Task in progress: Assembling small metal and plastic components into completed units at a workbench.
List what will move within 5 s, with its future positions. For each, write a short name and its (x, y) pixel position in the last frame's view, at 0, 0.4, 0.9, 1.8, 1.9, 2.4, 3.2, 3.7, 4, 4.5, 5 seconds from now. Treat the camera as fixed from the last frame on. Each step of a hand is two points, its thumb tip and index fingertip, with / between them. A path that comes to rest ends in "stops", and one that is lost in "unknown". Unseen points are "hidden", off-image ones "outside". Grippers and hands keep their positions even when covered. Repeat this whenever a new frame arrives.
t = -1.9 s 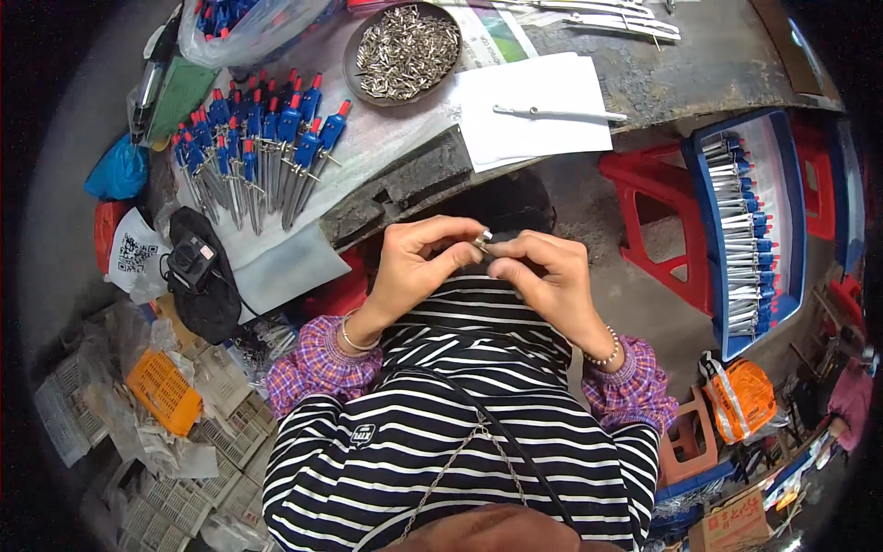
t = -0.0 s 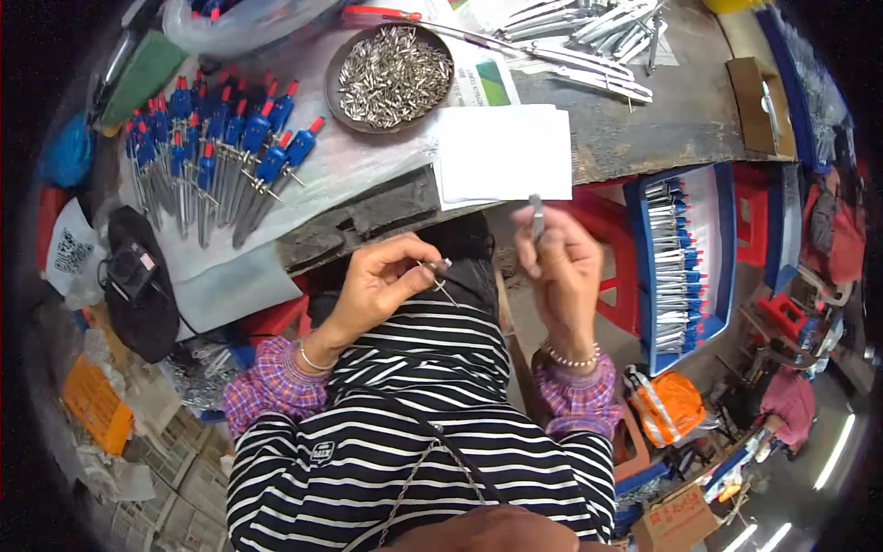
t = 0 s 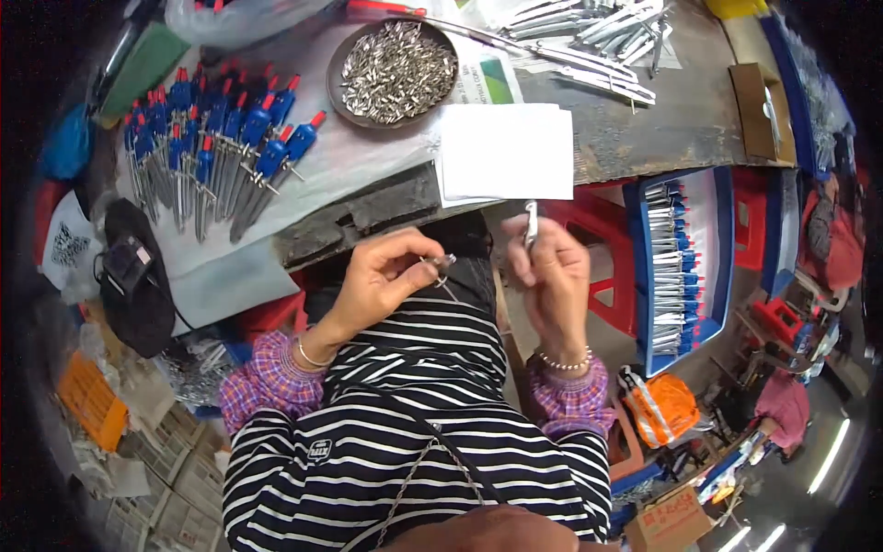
metal compass leg with threaded spindle: (439, 268) (441, 256) (451, 254) (448, 256) (449, 257) (450, 258) (442, 274) (445, 281) (448, 264) (460, 252) (457, 255)
plain metal compass leg: (531, 232) (503, 258) (490, 265) (480, 265) (480, 265) (482, 268) (494, 273) (497, 270) (484, 267) (490, 262) (493, 265)
left hand: (435, 272)/(443, 263) (454, 267)/(459, 250) (464, 257)/(466, 241) (458, 260)/(463, 247) (457, 260)/(463, 247) (460, 262)/(465, 249) (461, 280)/(471, 260) (458, 286)/(468, 267) (461, 279)/(465, 259) (452, 267)/(454, 246) (452, 269)/(454, 251)
right hand: (545, 224)/(515, 216) (517, 245)/(482, 242) (503, 255)/(480, 253) (489, 262)/(472, 254) (487, 264)/(467, 250) (487, 271)/(470, 255) (496, 273)/(492, 267) (490, 274)/(496, 264) (477, 277)/(482, 264) (480, 268)/(483, 245) (469, 273)/(472, 253)

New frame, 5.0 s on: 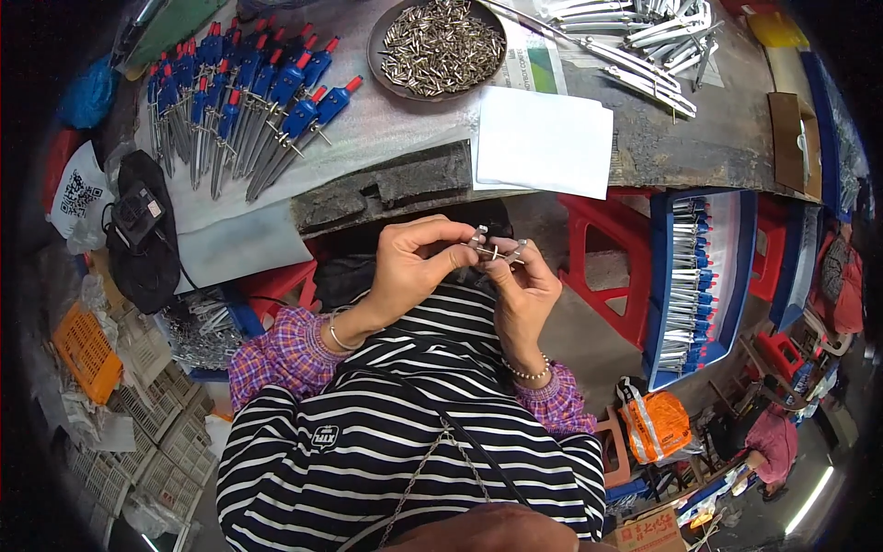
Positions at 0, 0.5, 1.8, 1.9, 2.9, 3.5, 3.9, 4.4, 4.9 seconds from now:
metal compass leg with threaded spindle: (477, 241) (485, 248) (482, 246) (482, 246) (478, 247) (471, 245) (468, 243) (463, 244) (459, 240)
plain metal compass leg: (512, 255) (511, 257) (493, 251) (493, 250) (491, 249) (482, 248) (480, 244) (475, 246) (472, 241)
left hand: (470, 254)/(475, 237) (475, 258)/(477, 240) (467, 254)/(473, 238) (467, 252)/(474, 236) (467, 251)/(473, 234) (464, 243)/(471, 230) (468, 256)/(472, 229) (476, 253)/(464, 242) (472, 236)/(457, 237)
right hand: (487, 262)/(492, 241) (486, 261)/(491, 243) (483, 262)/(491, 242) (483, 261)/(491, 241) (490, 256)/(496, 243) (478, 256)/(485, 236) (461, 273)/(460, 255) (457, 278)/(452, 258) (453, 282)/(448, 258)

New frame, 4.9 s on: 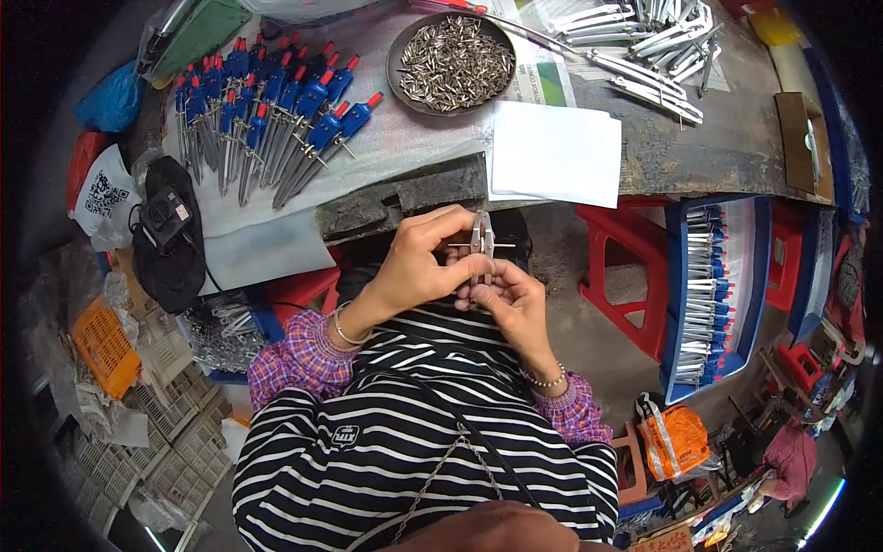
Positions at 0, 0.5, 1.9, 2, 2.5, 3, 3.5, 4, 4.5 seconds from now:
metal compass leg with threaded spindle: (476, 250) (469, 248) (468, 252) (469, 252) (489, 255) (492, 263) (495, 255) (495, 255) (502, 257)
plain metal compass leg: (488, 251) (482, 250) (480, 255) (482, 255) (501, 256) (502, 264) (506, 254) (507, 260) (516, 258)
left hand: (488, 245)/(474, 247) (481, 245)/(471, 244) (477, 249)/(465, 247) (480, 256)/(469, 252) (475, 257)/(481, 240) (483, 273)/(487, 256) (490, 264)/(498, 240) (487, 268)/(492, 245) (493, 267)/(500, 249)
right hand: (471, 291)/(466, 268) (473, 285)/(464, 263) (472, 286)/(460, 272) (472, 286)/(460, 271) (489, 278)/(478, 268) (493, 277)/(499, 257) (500, 272)/(510, 249) (508, 275)/(515, 259) (511, 266)/(519, 255)

